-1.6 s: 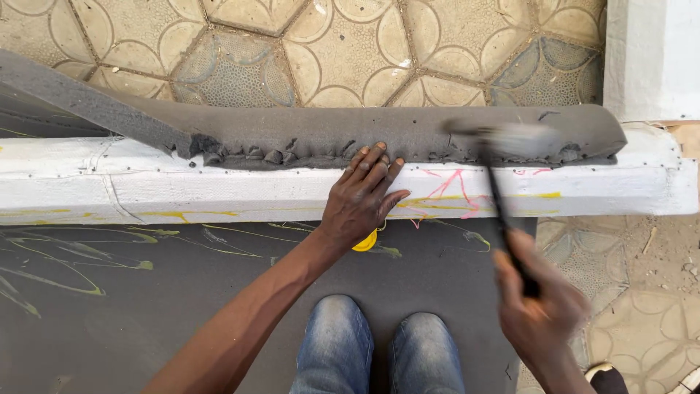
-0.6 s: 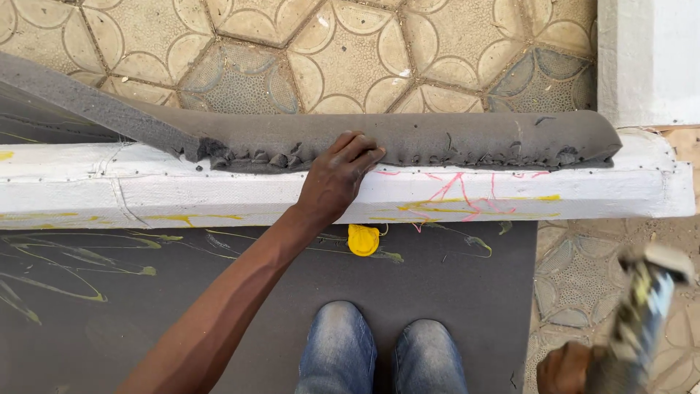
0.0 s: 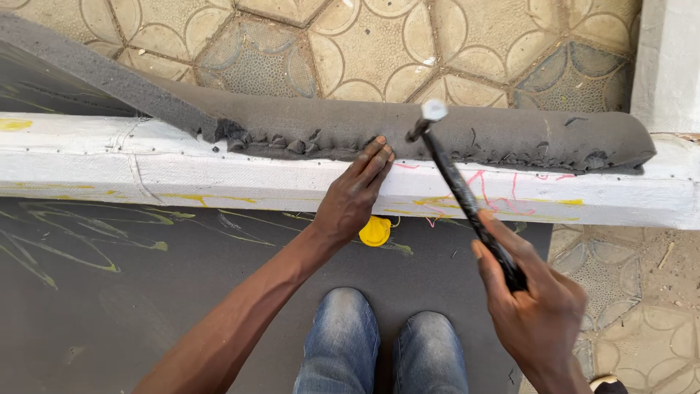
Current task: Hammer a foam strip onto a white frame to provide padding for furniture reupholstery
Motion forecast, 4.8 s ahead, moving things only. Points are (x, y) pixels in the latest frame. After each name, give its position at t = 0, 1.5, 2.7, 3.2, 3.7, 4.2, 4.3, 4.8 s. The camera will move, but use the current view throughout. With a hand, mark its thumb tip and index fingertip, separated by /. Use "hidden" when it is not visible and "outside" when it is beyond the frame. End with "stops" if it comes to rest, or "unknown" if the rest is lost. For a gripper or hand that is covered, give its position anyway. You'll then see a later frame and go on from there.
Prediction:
black-handled hammer: (459, 192) (659, 347) (574, 285) (424, 191) (435, 189) (463, 195) (479, 196) (393, 45)
dark grey foam sheet: (254, 120) (251, 117) (250, 118) (250, 124) (247, 118) (253, 116) (261, 114) (268, 108)
left hand: (375, 178)/(395, 154) (363, 166)/(386, 148) (361, 163)/(380, 151) (356, 168)/(374, 154) (360, 167)/(372, 156) (369, 160)/(376, 152) (370, 134)/(368, 122) (368, 109)/(349, 95)
right hand: (485, 243)/(494, 218) (610, 382)/(578, 376) (566, 360)/(569, 328) (452, 240)/(454, 219) (460, 241)/(469, 217) (475, 261)/(494, 225) (487, 256)/(500, 232) (403, 94)/(419, 83)

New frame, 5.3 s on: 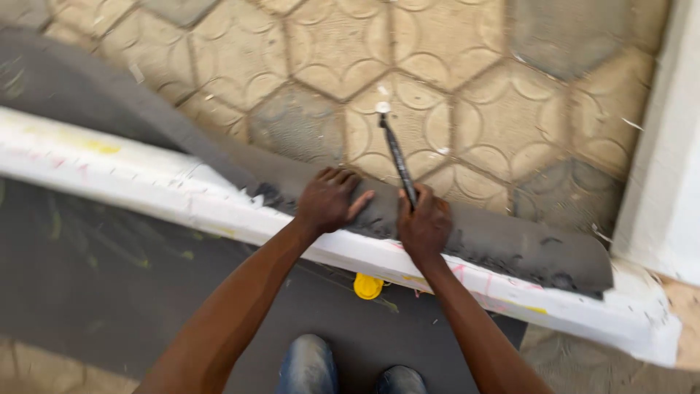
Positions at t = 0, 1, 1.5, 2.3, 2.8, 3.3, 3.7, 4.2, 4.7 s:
black-handled hammer: (397, 156) (264, 110) (234, 128) (228, 129) (226, 131) (181, 149) (177, 152) (209, 145) (201, 155)
dark grey foam sheet: (284, 181) (318, 175) (274, 181) (274, 187) (270, 186) (233, 190) (218, 188) (235, 185) (237, 183)
left hand: (372, 195)/(360, 180) (372, 226)/(370, 215) (193, 118)/(180, 114) (196, 148)/(188, 157) (191, 168)/(187, 156) (187, 172)/(176, 158) (187, 215)/(175, 160) (207, 204)/(192, 155) (216, 202)/(198, 160)
right hand: (402, 194)/(417, 188) (273, 131)/(287, 134) (242, 147)/(256, 155) (232, 156)/(243, 155) (225, 161)/(253, 157) (185, 210)/(212, 180) (180, 219)/(203, 180) (213, 205)/(230, 192) (229, 203)/(233, 201)

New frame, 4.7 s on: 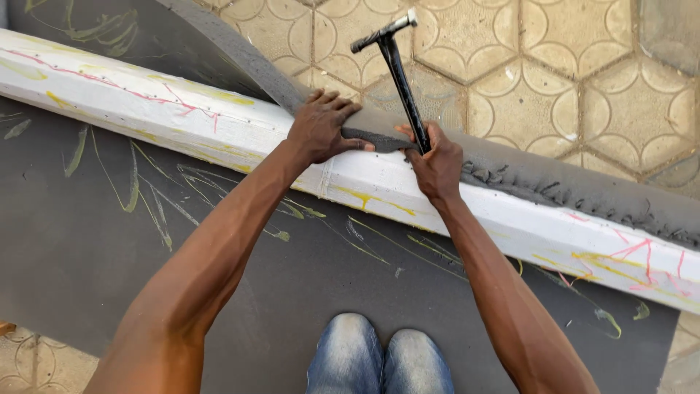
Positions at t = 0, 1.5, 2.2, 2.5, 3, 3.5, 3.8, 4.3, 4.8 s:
black-handled hammer: (404, 90) (398, 111) (415, 107) (404, 99) (556, 291) (462, 180) (444, 173) (498, 161) (445, 189)
dark grey foam sheet: (410, 131) (409, 136) (429, 143) (425, 137) (417, 135) stops
left hand: (374, 149)/(361, 108) (387, 165)/(392, 136) (403, 120)/(396, 117) (406, 115)/(392, 117) (412, 120)/(388, 106) (409, 148)/(410, 112) (402, 148)/(410, 114) stops
right hand: (405, 146)/(417, 143) (395, 152)/(398, 159) (404, 150)/(409, 159) (399, 149)/(407, 153) (551, 317)/(516, 314) (472, 229)/(488, 195) (459, 222)/(467, 188) (505, 222)/(529, 198) (463, 233)/(473, 209)

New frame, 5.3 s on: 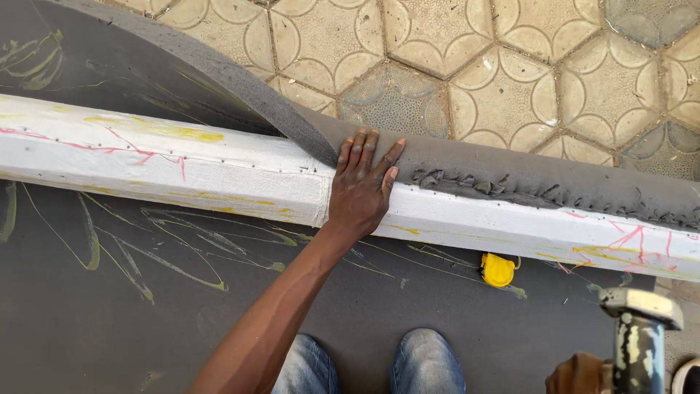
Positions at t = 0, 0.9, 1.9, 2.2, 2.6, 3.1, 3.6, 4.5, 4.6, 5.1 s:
black-handled hammer: (639, 350) (514, 200) (640, 346) (439, 208) (426, 206) (421, 209) (445, 177) (338, 70) (340, 67) (324, 87)
dark grey foam sheet: (418, 159) (411, 160) (415, 160) (407, 157) (407, 161) (410, 155) (410, 155) (389, 154) (389, 155) (383, 151)
left hand: (395, 169)/(401, 139) (386, 176)/(390, 142) (395, 186)/(378, 141) (397, 205)/(370, 155) (397, 206)/(368, 158) (399, 211)/(367, 159) (401, 210)/(367, 157) (335, 163)/(335, 121) (333, 159)/(336, 125) (326, 198)/(330, 146)
right hand: (612, 364)/(599, 382) (523, 265)/(551, 243) (595, 371)/(574, 381) (461, 263)/(471, 228) (444, 251)/(450, 226) (443, 253)/(452, 231) (443, 224)/(458, 201) (333, 125)/(351, 125) (331, 129)/(351, 126) (328, 151)/(341, 132)

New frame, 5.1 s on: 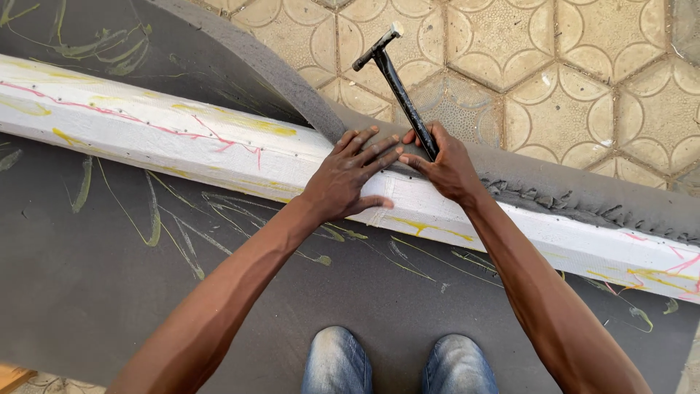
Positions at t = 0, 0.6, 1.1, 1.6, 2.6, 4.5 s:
black-handled hammer: (401, 96) (385, 108) (508, 197) (609, 263) (547, 184) (647, 311)
dark grey foam sheet: (454, 161) (454, 161) (450, 156) (444, 159) (436, 162) (443, 163)
left hand: (394, 201)/(403, 152) (384, 213)/(398, 164) (385, 210)/(397, 164) (386, 210)/(396, 166) (385, 209)/(389, 171) (376, 214)/(419, 168)
right hand: (398, 157)/(411, 140) (393, 163)/(409, 143) (554, 254)/(502, 251) (633, 331)/(583, 331) (525, 252)/(553, 228) (593, 354)/(591, 330)

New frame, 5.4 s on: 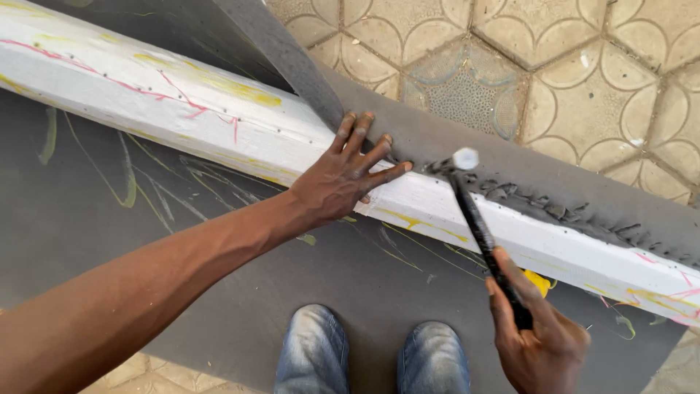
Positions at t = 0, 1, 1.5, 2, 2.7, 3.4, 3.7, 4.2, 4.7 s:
black-handled hammer: (479, 230) (585, 256) (469, 216) (567, 287) (492, 209) (489, 216) outside (502, 234) (476, 221)
left hand: (369, 195)/(413, 159) (366, 193)/(411, 159) (364, 194)/(410, 158) (364, 198)/(393, 143) stops
right hand: (498, 275)/(510, 253) (538, 324)/(602, 319) (476, 264)/(487, 234) (572, 380)/(552, 348) (501, 273)/(524, 254) (498, 288)/(500, 242) (600, 387)/(599, 392) (512, 284)/(524, 267) (488, 271)/(501, 250)

